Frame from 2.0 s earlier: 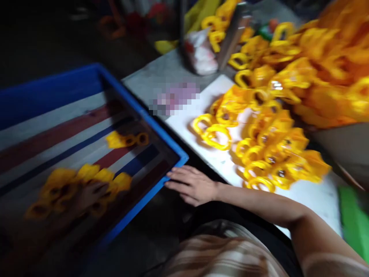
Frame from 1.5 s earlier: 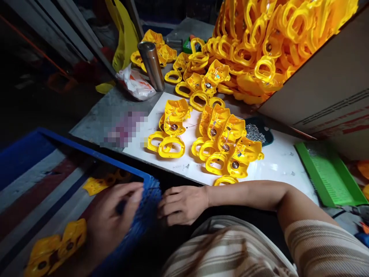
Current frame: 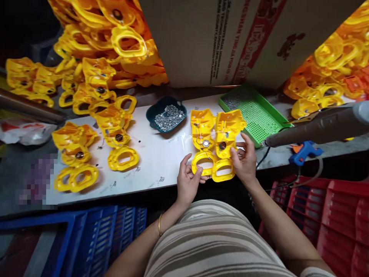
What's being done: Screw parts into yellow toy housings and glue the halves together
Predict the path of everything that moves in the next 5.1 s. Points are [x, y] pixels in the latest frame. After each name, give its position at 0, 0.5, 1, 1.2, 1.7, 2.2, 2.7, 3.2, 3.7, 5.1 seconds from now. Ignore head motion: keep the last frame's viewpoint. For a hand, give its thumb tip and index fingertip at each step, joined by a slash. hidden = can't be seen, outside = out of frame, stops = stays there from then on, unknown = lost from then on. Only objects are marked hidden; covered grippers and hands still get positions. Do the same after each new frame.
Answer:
left hand: [203, 166]/[190, 155] [201, 165]/[201, 158] [221, 153]/[223, 149] [225, 156]/[224, 153] [224, 151]/[218, 153] [226, 175]/[224, 166] [221, 167]/[225, 165] [228, 174]/[229, 170] [222, 162]/[224, 154] [210, 152]/[211, 148]
right hand: [232, 148]/[241, 135] [216, 153]/[218, 149] [226, 143]/[227, 151] [226, 140]/[226, 148] [224, 156]/[222, 150] [224, 149]/[222, 145] [221, 148]/[219, 145] [225, 157]/[224, 152] [229, 152]/[225, 149] [228, 140]/[224, 134]

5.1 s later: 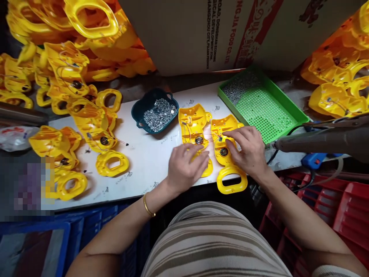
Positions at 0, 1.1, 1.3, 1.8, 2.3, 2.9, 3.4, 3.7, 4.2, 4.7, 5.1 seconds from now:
yellow toy housing half with ring handle: [227, 150] [228, 146] [228, 146] [225, 147] [226, 146] [224, 145] [225, 151] [228, 147] [223, 154] stops
yellow toy housing half with ring handle: [195, 135] [194, 128] stops
left hand: [206, 156]/[207, 151] [224, 146]/[217, 144] [226, 152]/[223, 147] [228, 195]/[226, 171] [225, 192]/[225, 173] [226, 192]/[224, 171] [227, 197]/[222, 175] [227, 150]/[224, 134] [224, 166]/[225, 155] [228, 144]/[229, 136] [224, 143]/[225, 137]
right hand: [228, 141]/[222, 134] [218, 164]/[216, 158] [228, 158]/[225, 156] [234, 160]/[231, 159] [233, 161]/[229, 161] [232, 168]/[227, 159] [227, 136]/[228, 131] [235, 132]/[231, 129] [229, 142]/[227, 140] [229, 140]/[230, 129] [234, 144]/[232, 138]

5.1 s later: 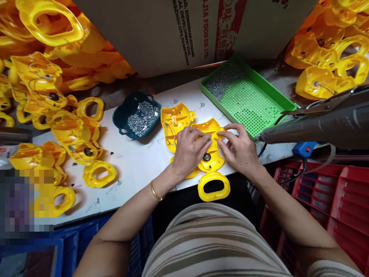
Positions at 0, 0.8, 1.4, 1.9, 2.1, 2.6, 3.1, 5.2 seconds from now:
gray electric screwdriver: [323, 125] [323, 125] outside hidden outside [351, 31] [339, 37] hidden
left hand: [210, 141]/[212, 135] [210, 143]/[210, 139] [210, 142]/[210, 140] [208, 141]/[209, 141] [208, 141]/[208, 140] [208, 141]/[209, 140] [209, 141]/[209, 141] [209, 141]/[208, 144]

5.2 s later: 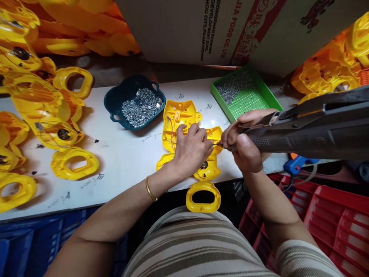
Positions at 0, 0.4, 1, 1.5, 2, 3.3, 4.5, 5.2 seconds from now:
yellow toy housing half with ring handle: [208, 165] [207, 165] [218, 162] stops
yellow toy housing half with ring handle: [175, 131] [175, 131] [175, 131] [181, 149] [183, 157] [179, 156] [183, 152] [182, 153]
gray electric screwdriver: hidden [297, 128] [313, 140] [284, 140] [281, 166] stops
left hand: [211, 145]/[208, 148] [212, 145]/[209, 147] [198, 157]/[198, 146] [189, 185]/[184, 169] [176, 163]/[186, 149] [175, 161]/[179, 155] [176, 162]/[177, 150] [176, 161]/[177, 150]

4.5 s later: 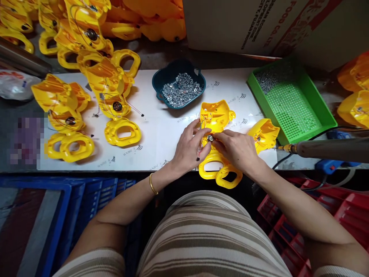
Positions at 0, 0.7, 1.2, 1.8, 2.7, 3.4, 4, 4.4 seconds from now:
left hand: [206, 143]/[209, 132] [206, 142]/[209, 133] [212, 141]/[212, 138] [215, 140]/[214, 140] [206, 161]/[200, 161] [204, 164]/[198, 164] [211, 131]/[208, 117] [222, 126]/[217, 113]
right hand: [216, 141]/[215, 138] [202, 157]/[202, 150] [218, 142]/[216, 142] [220, 139]/[215, 138] [216, 150]/[216, 151] [208, 122]/[206, 118] [218, 121]/[215, 121] [226, 119]/[223, 118]

